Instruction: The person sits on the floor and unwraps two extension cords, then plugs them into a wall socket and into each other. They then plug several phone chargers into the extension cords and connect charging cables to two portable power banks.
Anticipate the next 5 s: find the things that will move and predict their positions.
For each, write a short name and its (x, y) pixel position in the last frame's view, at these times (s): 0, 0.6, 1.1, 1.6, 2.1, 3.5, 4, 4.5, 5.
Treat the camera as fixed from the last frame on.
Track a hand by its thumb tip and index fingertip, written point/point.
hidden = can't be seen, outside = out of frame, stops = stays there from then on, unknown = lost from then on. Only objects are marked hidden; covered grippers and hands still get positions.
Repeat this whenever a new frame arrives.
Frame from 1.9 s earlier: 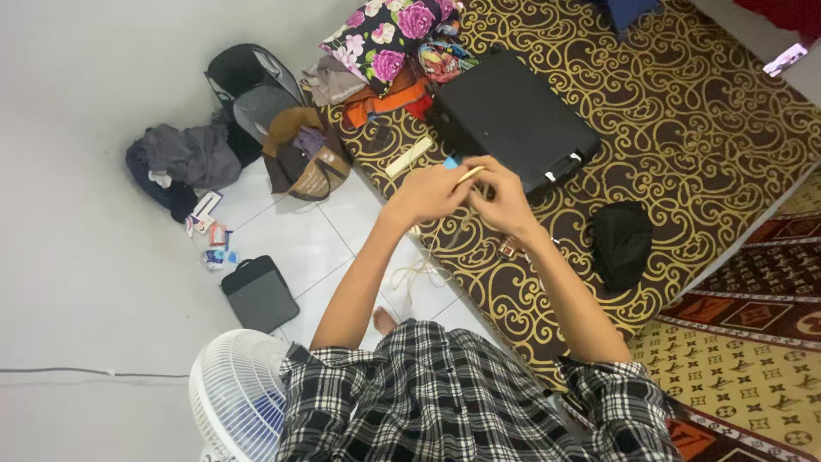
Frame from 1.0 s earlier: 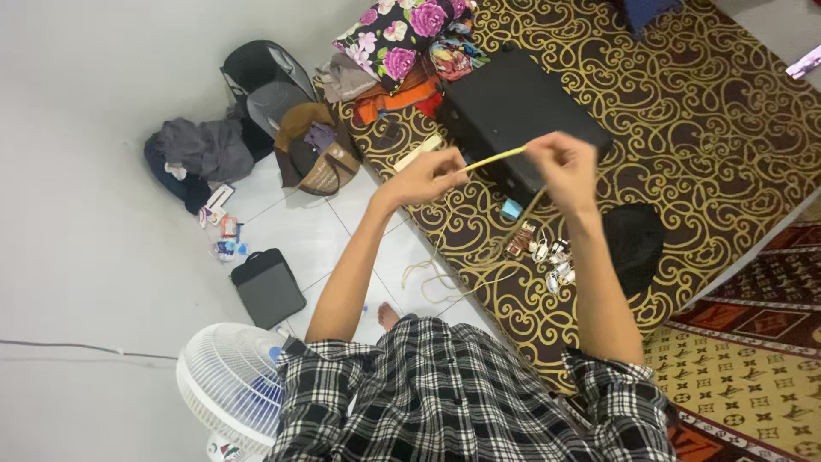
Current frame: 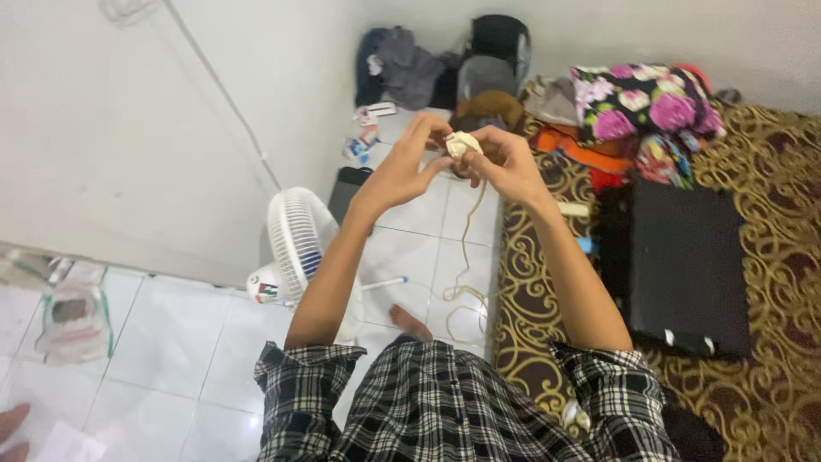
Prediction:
cream power strip with yellow cord: (463, 146) (358, 65) (325, 60) (169, 53) (134, 89) hidden hidden (582, 224) (582, 224)
grey fan plug with cord: hidden hidden hidden hidden hidden (186, 189) (177, 192) (206, 154) (468, 114)
left hand: (450, 163)/(448, 132) (286, 141)/(280, 131) (184, 144)/(181, 142) outside outside (218, 205)/(232, 223) (207, 207)/(224, 223) (244, 177)/(257, 186) (419, 185)/(415, 188)
right hand: (467, 155)/(462, 145) (365, 78)/(373, 63) (296, 14)/outside (187, 74)/(188, 42) (158, 110)/(166, 84) unknown

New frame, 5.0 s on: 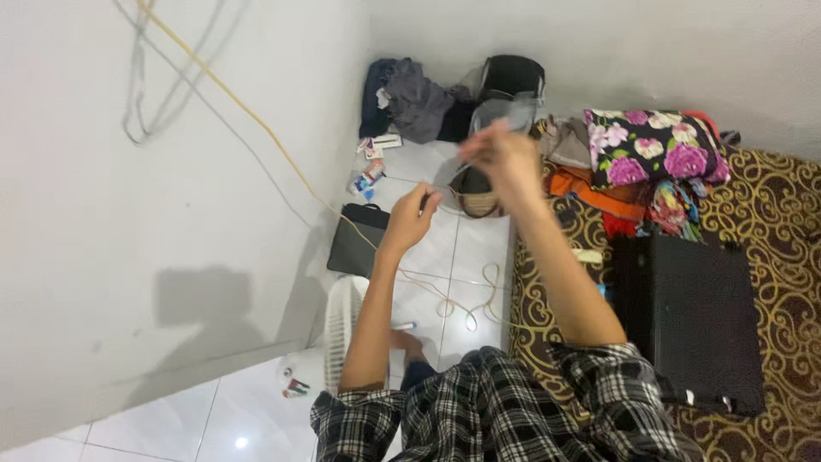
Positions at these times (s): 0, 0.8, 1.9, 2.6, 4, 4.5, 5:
cream power strip with yellow cord: (586, 255) (586, 255) (586, 255) (578, 283) (599, 310) (603, 310) (597, 315)
grey fan plug with cord: (494, 128) (668, 269) (561, 308) (538, 319) (558, 329) (569, 330) (566, 326)
left hand: (437, 199)/(431, 201) (488, 295)/(480, 296) (501, 327)/(497, 330) (543, 302)/(545, 307) (559, 313)/(560, 319) (561, 309)/(563, 318) (558, 317)/(559, 321)
right hand: (499, 134)/(480, 145) (660, 273)/(640, 276) (556, 308)/(548, 305) (542, 321)/(531, 324) (559, 334)/(561, 335) (569, 335)/(571, 335) (564, 330)/(566, 327)

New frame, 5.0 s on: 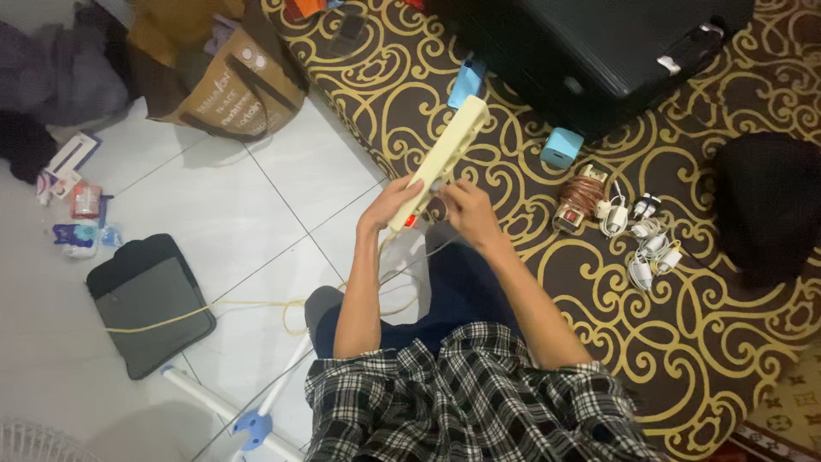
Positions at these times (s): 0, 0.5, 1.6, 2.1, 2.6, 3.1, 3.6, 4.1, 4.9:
cream power strip with yellow cord: (439, 160) (410, 145) (377, 131) (379, 134) (386, 140) (358, 211) (363, 242) stops
grey fan plug with cord: (439, 187) (410, 180) (373, 187) (375, 186) (380, 189) (350, 244) (339, 269) stops
white and blue standing fan: (253, 429) (253, 429) (253, 429) (253, 429) (253, 429) (253, 429) outside outside outside
left hand: (422, 181)/(432, 178) (396, 167)/(408, 168) (364, 153)/(380, 151) (366, 155)/(382, 159) (372, 162)/(381, 160) (332, 237)/(332, 224) (307, 340)/(288, 332) (295, 370)/(281, 368) (305, 395)/(290, 401)
right hand: (442, 196)/(440, 190) (413, 177)/(413, 171) (390, 188)/(390, 183) (392, 189)/(392, 183) (394, 182)/(402, 160) (352, 217)/(350, 211) (356, 250)/(365, 239) (348, 268)/(352, 254) (343, 267)/(346, 257)

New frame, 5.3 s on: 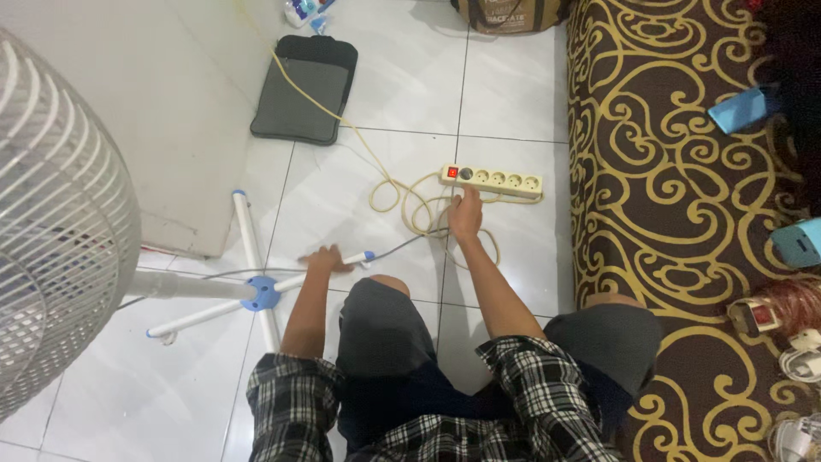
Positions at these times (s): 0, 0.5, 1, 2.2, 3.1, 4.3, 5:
cream power strip with yellow cord: (491, 180) (484, 181) (466, 184) hidden hidden hidden hidden
power strip with reddish-brown cord: (776, 308) (776, 308) (776, 308) (776, 308) hidden (818, 296) outside
white and blue standing fan: (71, 231) (255, 302) (255, 302) (255, 302) hidden hidden hidden
left hand: (357, 272)/(335, 243) (449, 217)/(435, 184) (376, 239)/(393, 227) (455, 124)/(441, 105) outside (807, 325)/outside outside
right hand: (458, 197)/(464, 183) (510, 214)/(531, 174) (497, 207)/(495, 184) (515, 115)/(534, 100) outside (809, 320)/outside outside

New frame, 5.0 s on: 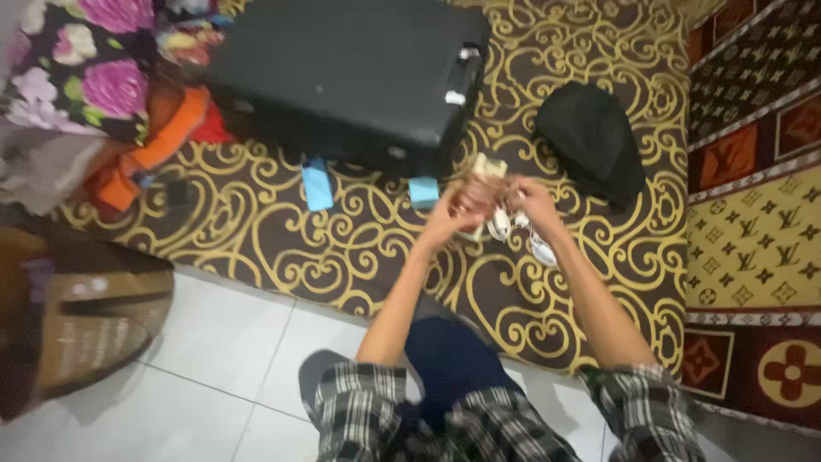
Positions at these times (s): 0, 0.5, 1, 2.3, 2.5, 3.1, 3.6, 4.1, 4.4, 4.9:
power strip with reddish-brown cord: (477, 196) (490, 165) (79, 158) hidden hidden hidden hidden hidden hidden hidden
left hand: (480, 221)/(459, 189) (488, 162)/(457, 148) unknown
right hand: (509, 210)/(508, 204) (520, 189)/(526, 172) (562, 365)/(625, 351) unknown

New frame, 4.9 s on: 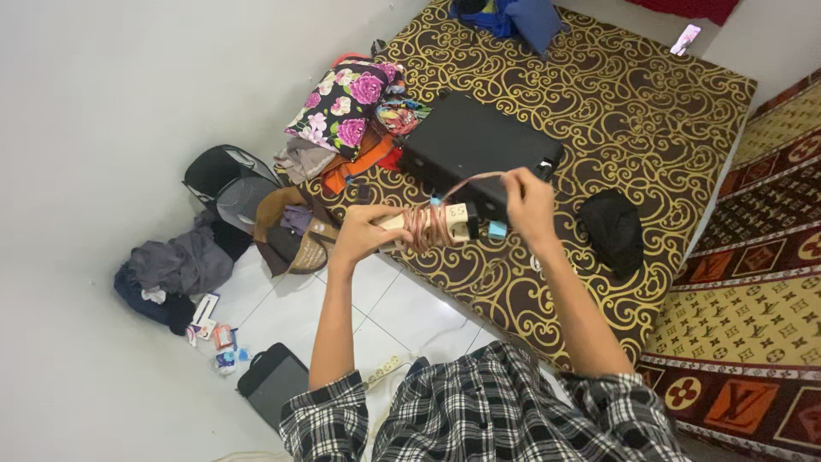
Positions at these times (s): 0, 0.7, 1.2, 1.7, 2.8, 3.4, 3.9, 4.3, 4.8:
power strip with reddish-brown cord: (430, 226) (427, 230) (432, 198) (453, 200) (448, 229) (440, 192) (449, 187) (441, 239) (420, 202)
left hand: (412, 234)/(404, 209) (406, 222)/(401, 208) (422, 203)/(410, 192) (429, 194)/(425, 187) (425, 203)/(422, 203) (419, 183)/(415, 185) (415, 180)/(416, 181) (405, 218)/(407, 216) (398, 198)/(395, 196)
right hand: (502, 182)/(499, 184) (485, 175)/(490, 176) (434, 268)/(426, 257) (453, 229)/(450, 197) (525, 190)/(517, 192) (462, 224)/(455, 223) (445, 235)/(435, 225) (506, 175)/(502, 177) (463, 220)/(453, 219)

